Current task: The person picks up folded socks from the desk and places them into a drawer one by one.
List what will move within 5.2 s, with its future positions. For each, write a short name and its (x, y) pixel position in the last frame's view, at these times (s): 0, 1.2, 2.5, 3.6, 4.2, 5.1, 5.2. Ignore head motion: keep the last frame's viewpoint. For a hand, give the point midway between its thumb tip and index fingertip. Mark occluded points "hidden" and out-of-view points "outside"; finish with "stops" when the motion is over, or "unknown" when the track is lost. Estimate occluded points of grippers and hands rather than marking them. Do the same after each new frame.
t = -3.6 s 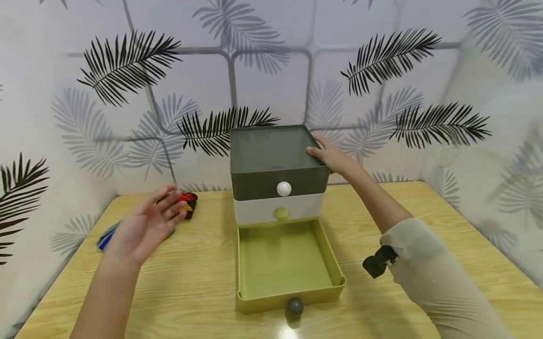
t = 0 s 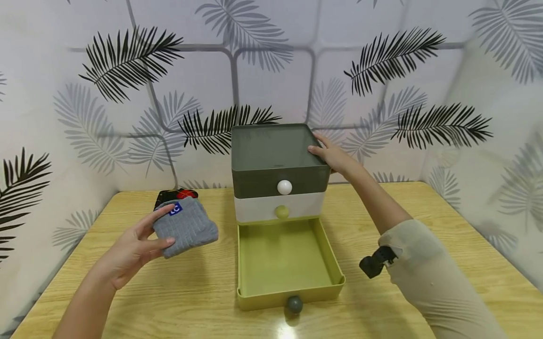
folded gray socks with blue label: (186, 227) (293, 256) (302, 261) stops
folded black argyle socks: (176, 197) (176, 197) (176, 197) (177, 200) (199, 219) (207, 221) (207, 222)
left hand: (185, 217) (282, 242) (280, 245) (192, 202) (203, 213) (213, 217) (213, 217)

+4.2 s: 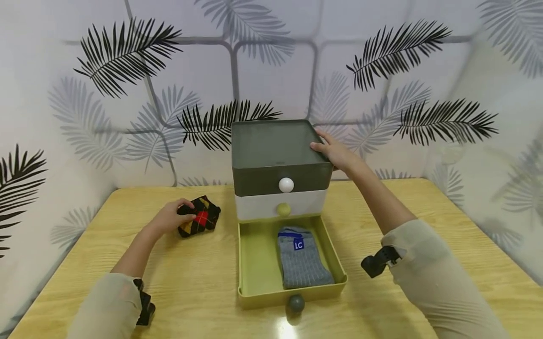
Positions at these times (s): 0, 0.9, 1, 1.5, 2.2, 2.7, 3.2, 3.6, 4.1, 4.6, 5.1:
folded black argyle socks: (199, 217) (206, 218) (205, 220) (206, 222) (211, 224) (209, 224) (208, 230) (223, 247) (255, 255) (263, 257) (268, 259)
left hand: (203, 210) (213, 214) (212, 214) (213, 217) (213, 215) (212, 215) (210, 221) (224, 236) (257, 245) (269, 250) (270, 255)

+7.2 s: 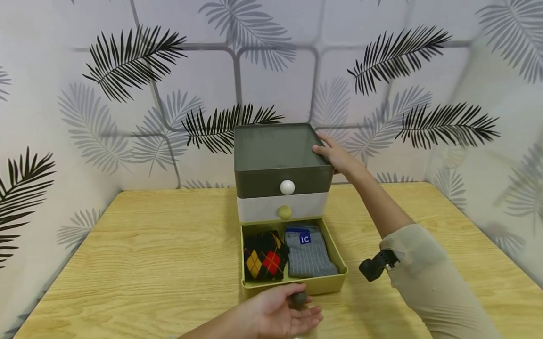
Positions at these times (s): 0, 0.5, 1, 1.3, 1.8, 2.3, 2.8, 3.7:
yellow-green drawer with dark knob: (290, 260) (287, 253) (286, 248) (285, 245) (285, 242) (282, 236) (281, 231) (280, 228)
left hand: (307, 281) (302, 265) (301, 256) (299, 249) (298, 245) (295, 235) (293, 228) (292, 225)

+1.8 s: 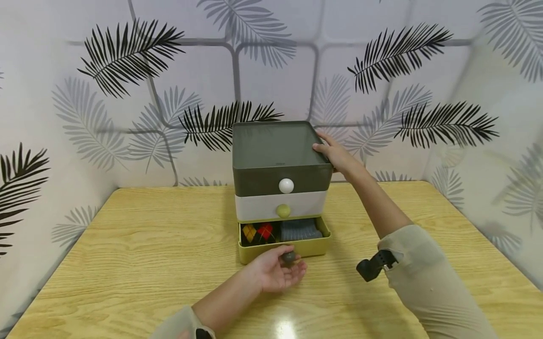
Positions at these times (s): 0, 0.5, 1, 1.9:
yellow-green drawer with dark knob: (283, 241) (281, 235) (279, 230) (278, 227)
left hand: (296, 244) (293, 234) (291, 227) (290, 224)

